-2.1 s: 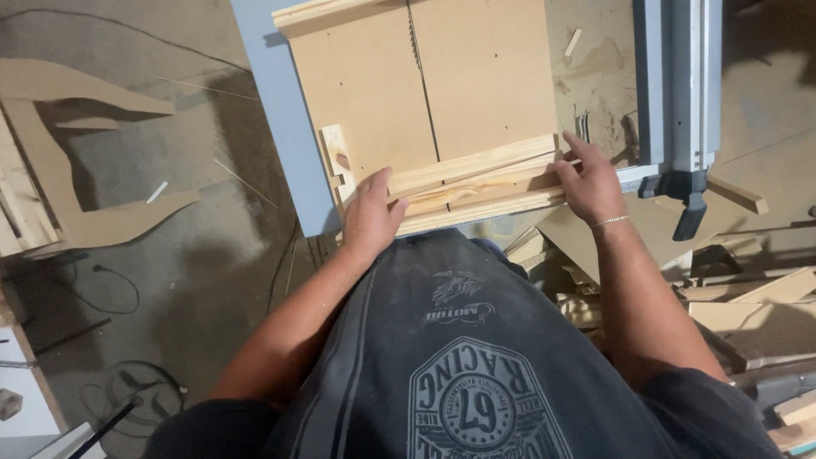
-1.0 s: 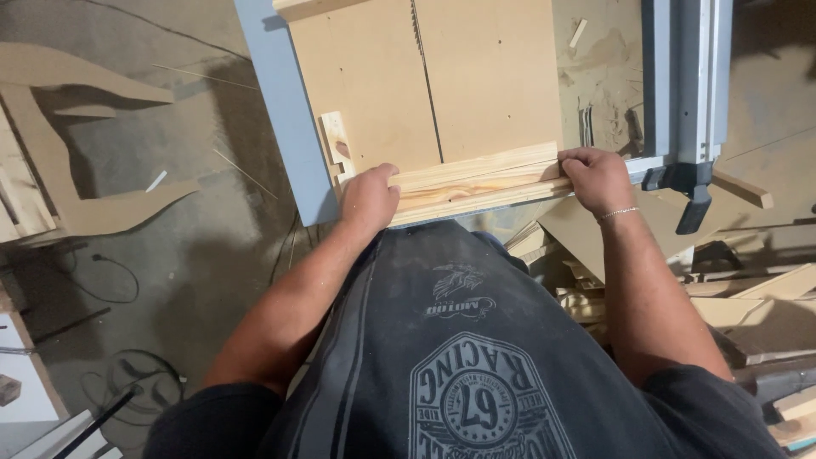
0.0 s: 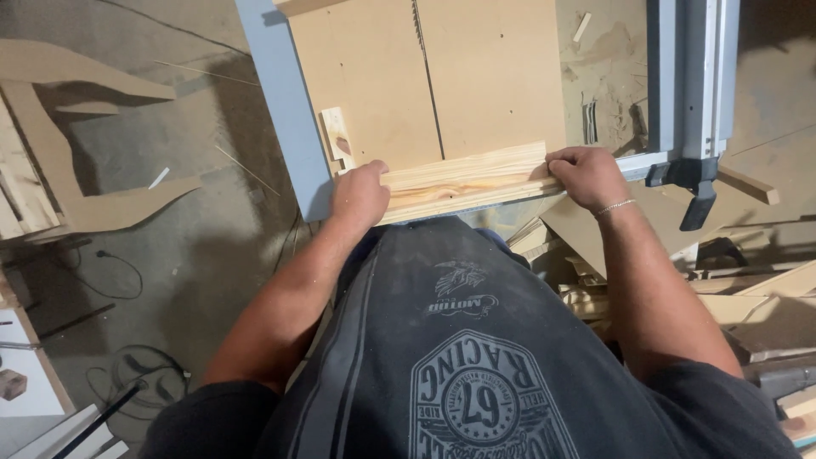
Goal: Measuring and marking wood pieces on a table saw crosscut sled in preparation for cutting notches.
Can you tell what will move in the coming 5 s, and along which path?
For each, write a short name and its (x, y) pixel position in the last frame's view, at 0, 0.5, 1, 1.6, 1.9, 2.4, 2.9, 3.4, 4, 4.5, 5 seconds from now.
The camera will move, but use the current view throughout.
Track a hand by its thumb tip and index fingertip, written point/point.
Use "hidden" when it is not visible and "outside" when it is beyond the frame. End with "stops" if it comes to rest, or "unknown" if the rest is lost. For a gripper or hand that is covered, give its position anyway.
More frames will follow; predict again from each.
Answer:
wooden crosscut sled: (431, 87) (431, 87) (431, 87) (431, 87) (431, 87) (431, 87) (431, 87) (428, 78) (419, 5) outside outside
pale pine strip: (462, 162) (458, 164) (457, 166) (457, 166) (457, 167) (456, 166) (455, 165) (449, 162) (432, 80) stops
pine strip with dark knot: (464, 182) (460, 183) (459, 185) (459, 186) (459, 186) (458, 185) (457, 186) (450, 181) (434, 100) stops
left hand: (385, 188)/(385, 171) (380, 188)/(381, 171) (376, 190)/(382, 175) (379, 192)/(381, 176) (378, 191)/(381, 175) (378, 191)/(382, 175) (405, 205)/(396, 170) (407, 213)/(407, 161) (392, 141)/(388, 85) (394, 142)/(389, 85) (390, 145)/(375, 92)
right hand: (554, 165)/(547, 159) (539, 159)/(540, 161) (538, 160)/(544, 164) (536, 160)/(542, 164) (538, 160)/(544, 164) (538, 160)/(541, 164) (505, 185)/(517, 138) (485, 203)/(471, 143) (479, 121)/(463, 62) (476, 119)/(462, 62) (480, 119)/(473, 63)

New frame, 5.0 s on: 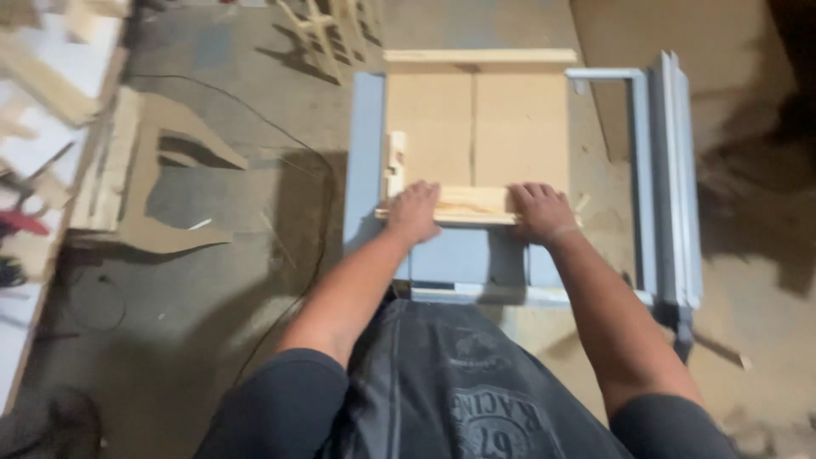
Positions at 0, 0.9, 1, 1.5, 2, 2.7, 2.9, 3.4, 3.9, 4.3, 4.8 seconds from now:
pine strip with dark knot: (478, 207) (484, 217) (484, 216) (480, 193) hidden hidden hidden (500, 190) hidden hidden hidden
left hand: (437, 228)/(436, 188) (403, 276)/(397, 275) (419, 262)/(415, 261) (438, 253)/(435, 246) (414, 276)/(411, 273) (457, 272)/(453, 268) (445, 266)/(451, 263) (465, 271)/(465, 271) (451, 267)/(460, 261) (446, 265)/(452, 261) (451, 265)/(459, 257)
right hand: (510, 227)/(511, 188) (499, 231)/(496, 185) (499, 228)/(496, 183) (493, 218)/(499, 191) (505, 224)/(499, 193) (513, 217)/(502, 185) (504, 224)/(493, 193) (506, 228)/(502, 191) (506, 228)/(500, 197) (513, 211)/(511, 182) (503, 225)/(508, 189)

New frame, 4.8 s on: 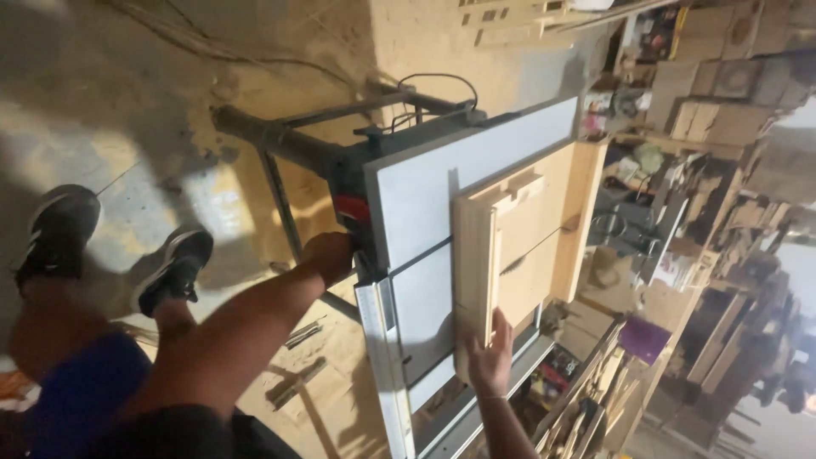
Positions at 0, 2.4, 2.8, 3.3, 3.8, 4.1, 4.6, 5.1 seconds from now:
pale pine strip: (495, 287) (497, 282) (492, 284) (508, 302) (513, 308) (514, 310) (526, 321) (518, 308)
left hand: (345, 256)/(355, 258) (345, 282)/(346, 268) (352, 266)/(346, 264) (338, 275)/(336, 262) (349, 267)/(341, 261) (350, 267)/(345, 262) (350, 247)/(333, 227) (427, 253)/(416, 249)
right hand: (468, 327)/(498, 310) (468, 322)/(501, 302) (470, 330)/(501, 305) (522, 323)/(506, 326) (528, 307)/(528, 313) (528, 309)/(526, 313) (514, 346)/(527, 343) (523, 339)/(523, 323)

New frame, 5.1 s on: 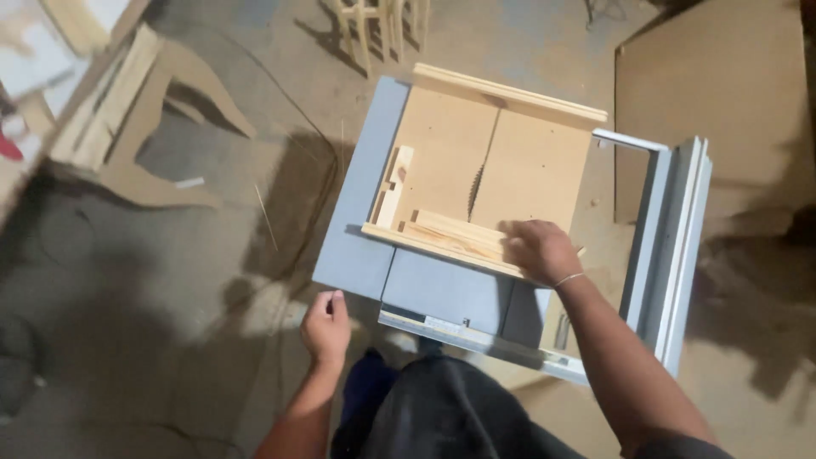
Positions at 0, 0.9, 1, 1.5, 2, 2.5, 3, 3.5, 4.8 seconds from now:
pine strip with dark knot: (462, 245) (469, 250) (467, 249) (467, 249) (458, 244) (468, 250) (469, 251) (483, 254) (483, 254)
left hand: (339, 295)/(339, 297) (444, 257)/(446, 213) (443, 256)/(445, 213) (442, 259)/(441, 213) (407, 204)/(402, 214) (426, 236)/(430, 212) (429, 238)/(434, 216) (460, 245)/(451, 218) (448, 259)/(449, 217)
right hand: (505, 243)/(504, 228) (522, 251)/(541, 233) (520, 251)/(539, 233) (518, 260)/(526, 238) (518, 261)/(527, 239) (523, 261)/(537, 242) (528, 262)/(535, 246) (553, 261)/(558, 253) (542, 263)/(545, 261)

